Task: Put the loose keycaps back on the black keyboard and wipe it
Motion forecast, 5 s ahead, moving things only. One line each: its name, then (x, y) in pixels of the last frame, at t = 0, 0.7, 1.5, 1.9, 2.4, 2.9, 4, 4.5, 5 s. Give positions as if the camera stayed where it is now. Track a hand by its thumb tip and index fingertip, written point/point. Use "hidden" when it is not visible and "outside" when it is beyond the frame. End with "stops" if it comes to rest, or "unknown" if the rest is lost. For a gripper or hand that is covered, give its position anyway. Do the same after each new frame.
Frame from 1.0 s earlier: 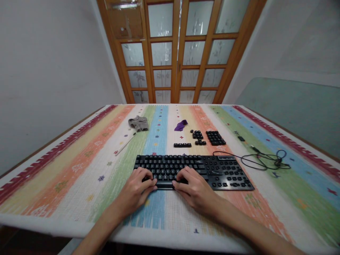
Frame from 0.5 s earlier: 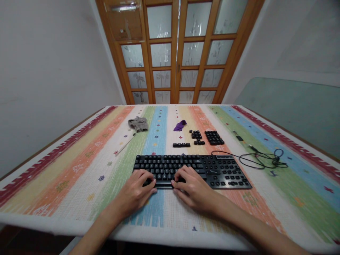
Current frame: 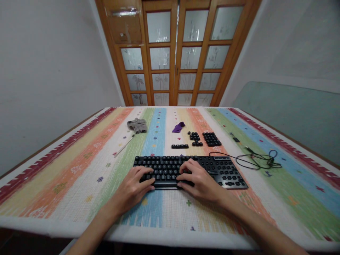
black keycap: (173, 147) (173, 147) (175, 145) (185, 179) hidden hidden hidden hidden hidden
black keycap: (178, 147) (178, 147) (179, 144) (189, 179) hidden hidden hidden hidden hidden
left hand: (152, 185)/(156, 182) (166, 206)/(174, 188) (174, 211)/(179, 190) (176, 210)/(182, 190) (177, 191)/(182, 180) (178, 185)/(184, 180) (178, 186)/(184, 181) (180, 185)/(186, 183) (182, 187)/(187, 183)
right hand: (179, 183)/(177, 182) (177, 149)/(175, 146) (175, 147)/(174, 146) (187, 181)/(182, 179) (185, 185)/(182, 184) (185, 184)/(183, 186) (187, 186)/(181, 184) (187, 186)/(184, 187) (189, 185)/(188, 188)

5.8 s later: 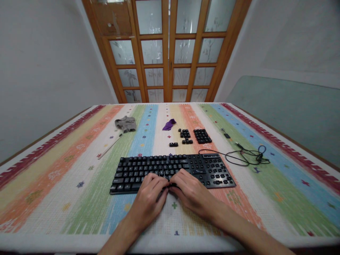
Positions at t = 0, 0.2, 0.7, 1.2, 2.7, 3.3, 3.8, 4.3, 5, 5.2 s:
left hand: (166, 188)/(172, 186) (167, 188)/(173, 185) (167, 189)/(171, 187) (168, 194)/(169, 196) (167, 187)/(171, 188) (170, 186)/(172, 186) (170, 185)/(172, 188) (171, 186)/(172, 189) (171, 187)/(172, 187) (174, 190)/(173, 188)
right hand: (172, 187)/(172, 190) (173, 186)/(172, 189) (173, 188)/(170, 187) (174, 193)/(170, 189) (179, 185)/(175, 187) (181, 186)/(176, 187) stops

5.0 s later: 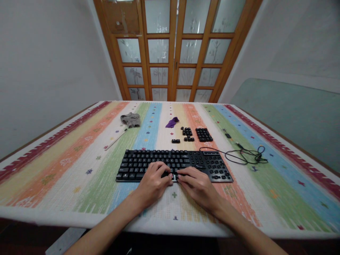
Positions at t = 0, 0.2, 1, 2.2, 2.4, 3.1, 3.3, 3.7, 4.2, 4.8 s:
left hand: (172, 179)/(173, 179) (174, 182)/(173, 179) (175, 178)/(178, 176) (176, 179)/(180, 179) (176, 179)/(181, 179) (176, 181)/(181, 178) (176, 182)/(181, 178) (177, 180)/(181, 173) (175, 180)/(181, 172) (174, 180)/(181, 170)
right hand: (181, 178)/(177, 181) (181, 179)/(177, 182) (179, 178)/(178, 182) (180, 180)/(179, 185) (179, 180)/(179, 185) (181, 183)/(178, 187) (181, 186)/(178, 191) (184, 156)/(180, 159) (177, 142)/(174, 139) (175, 140)/(174, 139)

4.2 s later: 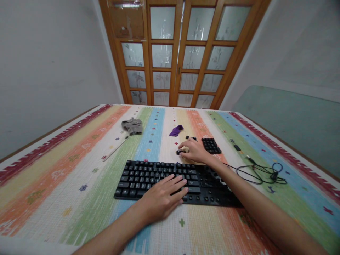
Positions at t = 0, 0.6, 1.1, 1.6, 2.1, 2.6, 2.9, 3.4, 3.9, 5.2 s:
black keycap: (178, 152) (180, 150) (192, 191) (189, 193) (190, 192) hidden hidden hidden (190, 196) hidden
black keycap: (184, 152) (184, 152) (184, 152) (184, 152) (184, 152) (184, 152) (184, 152) (184, 152) (184, 152) (196, 193)
left hand: (182, 201)/(189, 191) (181, 201)/(188, 189) (187, 199)/(190, 185) (187, 197)/(190, 191) (188, 196)/(190, 197) (187, 196)/(190, 197) (190, 199)/(191, 198) (189, 200)/(190, 198) (190, 206)/(196, 189) (194, 201)/(197, 192)
right hand: (182, 153)/(179, 150) (181, 151)/(179, 151) (197, 192)/(194, 192) (193, 199)/(188, 198) (195, 198)/(190, 201) (194, 198)/(192, 205) (193, 200)/(191, 204) (193, 200)/(191, 204) (187, 154)/(184, 154) (200, 198)/(195, 198)

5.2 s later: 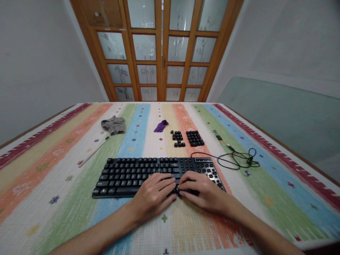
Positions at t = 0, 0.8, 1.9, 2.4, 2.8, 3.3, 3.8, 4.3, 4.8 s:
small black keycap: (172, 132) (172, 132) (172, 132) (172, 132) (172, 132) (171, 129) (171, 128) (181, 157) (186, 155)
left hand: (176, 196)/(178, 187) (177, 193)/(181, 191) (173, 197)/(180, 191) (175, 198)/(181, 189) (173, 199)/(181, 190) (174, 202)/(182, 190) (173, 200)/(182, 190) (180, 168)/(179, 161) (186, 159)/(184, 158)
right hand: (182, 193)/(177, 193) (183, 192)/(184, 200) (182, 190)/(185, 198) (184, 177)/(183, 180) (178, 135)/(176, 136) (172, 131)/(170, 131) (171, 130)/(170, 128) (185, 153)/(180, 145) (188, 160)/(188, 150)

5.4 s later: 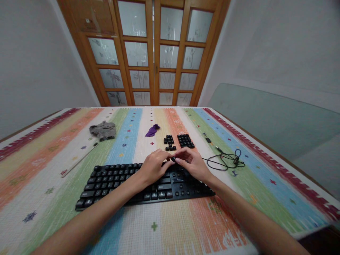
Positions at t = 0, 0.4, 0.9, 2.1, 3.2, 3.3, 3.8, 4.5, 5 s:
small black keycap: (168, 136) (168, 136) (168, 136) (172, 136) (172, 139) (174, 147) (175, 161) (176, 163) (176, 163)
left hand: (172, 162)/(173, 160) (168, 161)/(172, 160) (171, 165)/(172, 163) (174, 167)/(173, 169) (175, 167)/(173, 169) (174, 166)/(173, 169) (172, 167)/(176, 165) stops
right hand: (175, 160)/(176, 157) (174, 161)/(175, 158) (175, 163)/(173, 162) (174, 139)/(171, 141) (172, 141)/(172, 138) (174, 149)/(174, 146) (179, 164)/(176, 161) stops

